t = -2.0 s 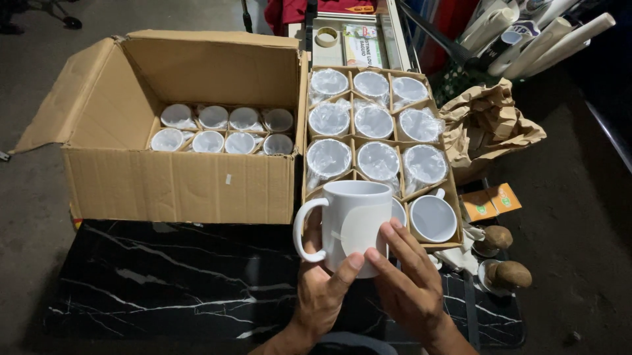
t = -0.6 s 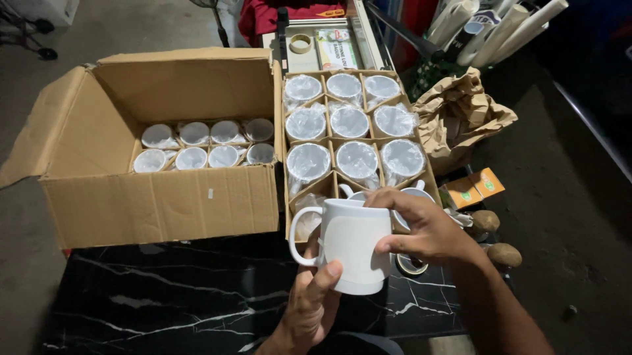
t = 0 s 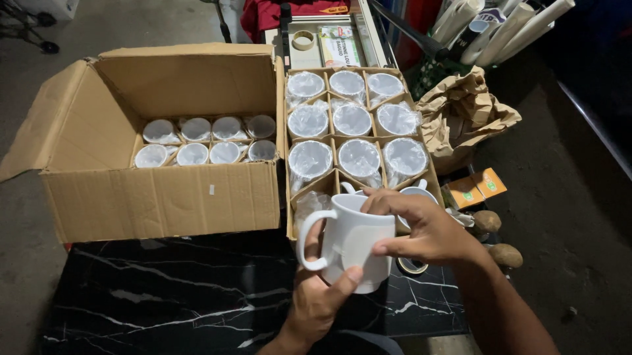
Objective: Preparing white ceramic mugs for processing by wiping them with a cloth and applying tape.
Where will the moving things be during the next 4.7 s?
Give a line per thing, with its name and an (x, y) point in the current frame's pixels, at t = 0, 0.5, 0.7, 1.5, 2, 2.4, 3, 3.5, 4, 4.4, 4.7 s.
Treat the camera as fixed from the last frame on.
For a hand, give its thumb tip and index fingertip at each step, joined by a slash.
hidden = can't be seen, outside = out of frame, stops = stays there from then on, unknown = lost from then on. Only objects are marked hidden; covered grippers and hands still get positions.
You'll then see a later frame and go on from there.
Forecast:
white mug with paper wrap: (357, 242) (355, 241) (354, 242) (351, 245) (349, 238) (327, 215) (317, 210) (325, 215) (333, 227) (342, 235) (336, 239)
left hand: (355, 272)/(328, 220) (355, 271)/(333, 224) (354, 273)/(330, 223) (328, 252)/(329, 224) (303, 235)/(321, 214) (288, 226)/(313, 208) (269, 215)/(315, 198) (276, 216)/(333, 202) (300, 217)/(370, 231) (295, 226)/(324, 207) (323, 241)/(333, 209)
right hand: (378, 254)/(377, 234) (375, 250)/(380, 240) (374, 250)/(379, 241) (366, 259)/(371, 248) (354, 241)/(367, 239) (347, 208)/(344, 183) (367, 214)/(370, 217) (366, 216)/(373, 213) (362, 242)/(386, 235) (363, 244)/(386, 235) (345, 245)/(357, 237)

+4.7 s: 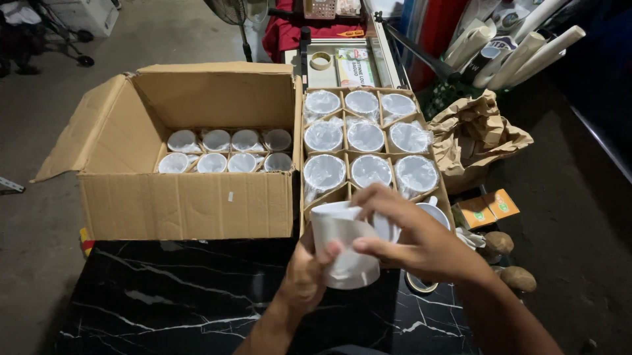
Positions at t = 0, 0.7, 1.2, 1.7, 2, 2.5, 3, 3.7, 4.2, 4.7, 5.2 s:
white mug with paper wrap: (346, 245) (345, 243) (343, 243) (346, 284) (375, 310) (383, 309) (390, 291) (394, 286) (434, 265) stops
roll of masking tape: (422, 282) (422, 282) (422, 282) (422, 282) (422, 282) (422, 282) (422, 282) (440, 274) (448, 286) (429, 285) (419, 282)
left hand: (334, 245)/(343, 218) (326, 237)/(347, 221) (328, 242)/(341, 219) (343, 309)/(337, 258) (383, 335)/(362, 277) (389, 331)/(367, 293) (396, 313)/(392, 294) (401, 310)/(383, 277) (467, 296)/(464, 289) (460, 306)/(456, 297) (464, 289)/(457, 288)
right hand: (355, 249)/(365, 243) (393, 215)/(387, 235) (387, 216)/(382, 236) (393, 278)/(386, 287) (408, 304)/(402, 312) (414, 307)/(408, 298) (427, 285)/(432, 273) (452, 293)/(455, 284) (462, 317)/(464, 303) (470, 290)/(471, 275) (466, 295)/(471, 290)

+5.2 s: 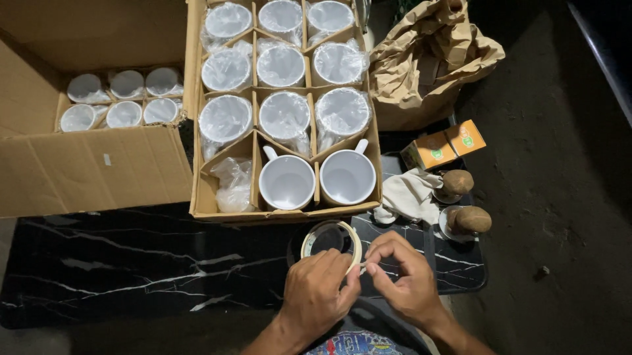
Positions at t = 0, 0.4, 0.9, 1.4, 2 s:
roll of masking tape: (331, 249) (332, 249) (334, 256) (352, 270) (360, 270)
left hand: (357, 269)/(347, 270) (358, 273)/(348, 275) (361, 283)/(344, 287) (358, 277)/(345, 281) (353, 269)/(345, 278)
right hand: (369, 269)/(375, 264) (370, 270)/(377, 241) (368, 284)/(371, 273) (369, 292)/(369, 281) (380, 292)/(410, 253)

